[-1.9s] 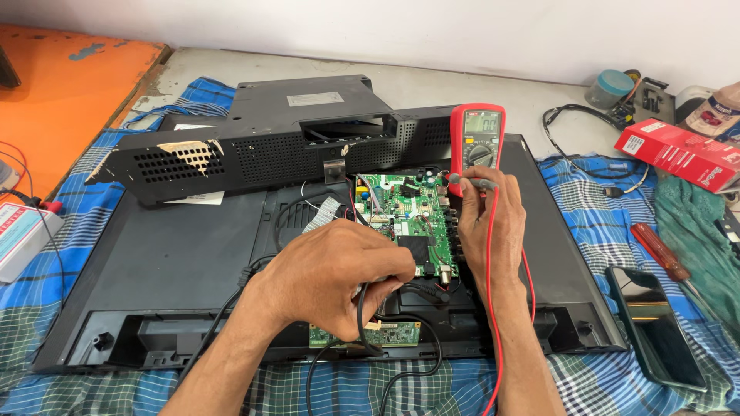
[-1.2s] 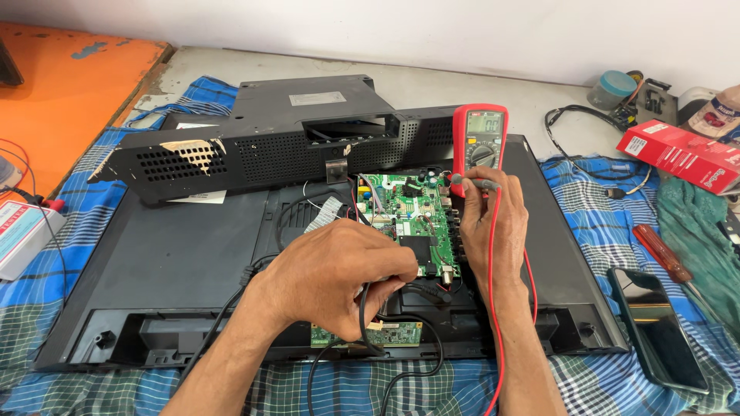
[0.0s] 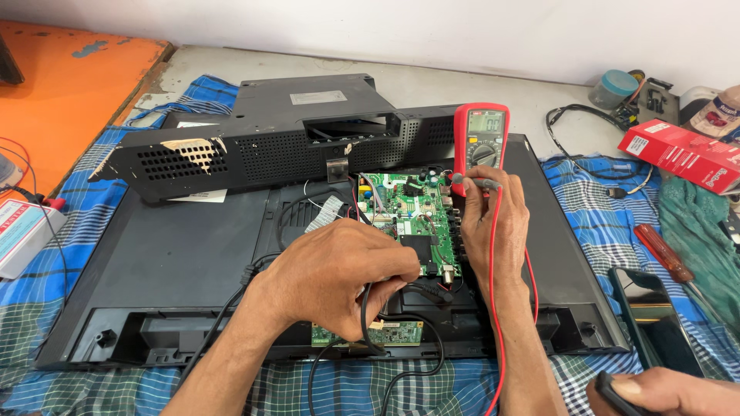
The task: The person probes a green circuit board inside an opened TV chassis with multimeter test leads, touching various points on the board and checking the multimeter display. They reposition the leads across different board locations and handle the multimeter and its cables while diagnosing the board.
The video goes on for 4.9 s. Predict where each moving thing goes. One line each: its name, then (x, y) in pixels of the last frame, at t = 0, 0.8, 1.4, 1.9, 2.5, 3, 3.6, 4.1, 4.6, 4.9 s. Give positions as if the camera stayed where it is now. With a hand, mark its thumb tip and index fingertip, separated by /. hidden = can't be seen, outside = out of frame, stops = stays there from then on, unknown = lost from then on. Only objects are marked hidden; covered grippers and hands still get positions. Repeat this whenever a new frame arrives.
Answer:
black multimeter test lead: (368, 291) (358, 278) (334, 266) (310, 168) (339, 127) (350, 135) (355, 137) (359, 137) (361, 142) (359, 144)
red multimeter test lead: (475, 183) (468, 174) (448, 167) (406, 175) (404, 162) (409, 162) stops
left hand: (386, 291)/(396, 279) (377, 277)/(383, 267) (356, 267)/(363, 253) (316, 166)/(317, 156) (348, 116)/(346, 115) (354, 124)/(352, 123) (362, 123)/(357, 123) (367, 123)/(362, 127) (368, 129)/(362, 132) (366, 134)/(358, 133)
right hand: (466, 179)/(473, 175) (457, 171)/(463, 168) (440, 165)/(443, 163) (397, 174)/(400, 169) (397, 160)/(400, 155) (404, 161)/(408, 151) stops

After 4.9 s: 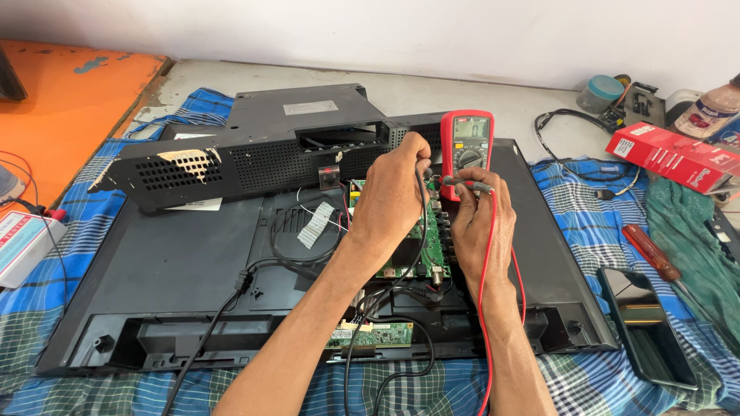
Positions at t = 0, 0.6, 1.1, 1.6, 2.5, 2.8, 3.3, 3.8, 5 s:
black multimeter test lead: (422, 170) (422, 178) (422, 180) (425, 180) (428, 181) stops
left hand: (429, 160)/(422, 160) (415, 174)/(420, 165) (417, 177)/(421, 168) (420, 177)/(421, 166) stops

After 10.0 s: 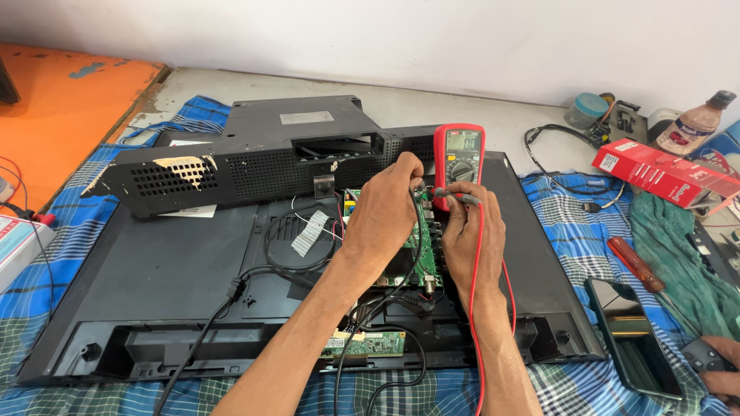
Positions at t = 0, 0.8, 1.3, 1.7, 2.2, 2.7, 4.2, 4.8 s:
black multimeter test lead: (415, 188) (362, 178) (342, 188) (339, 190) (326, 192) (363, 209) (390, 244) (391, 243)
red multimeter test lead: (458, 196) (473, 196) (499, 211) (497, 216) (494, 223) (494, 223) (464, 219) (463, 220)
left hand: (407, 186)/(414, 177) (355, 153)/(349, 135) (332, 158)/(331, 149) (329, 159)/(328, 149) (310, 160)/(306, 155) (363, 180)/(363, 177) (400, 239)/(401, 236) (397, 238)/(400, 235)
right hand: (450, 194)/(450, 192) (466, 194)/(468, 188) (494, 204)/(498, 197) (493, 209)/(496, 200) (490, 216)/(494, 206) (492, 215)/(496, 204) (459, 212)/(462, 203) (456, 213)/(458, 208)

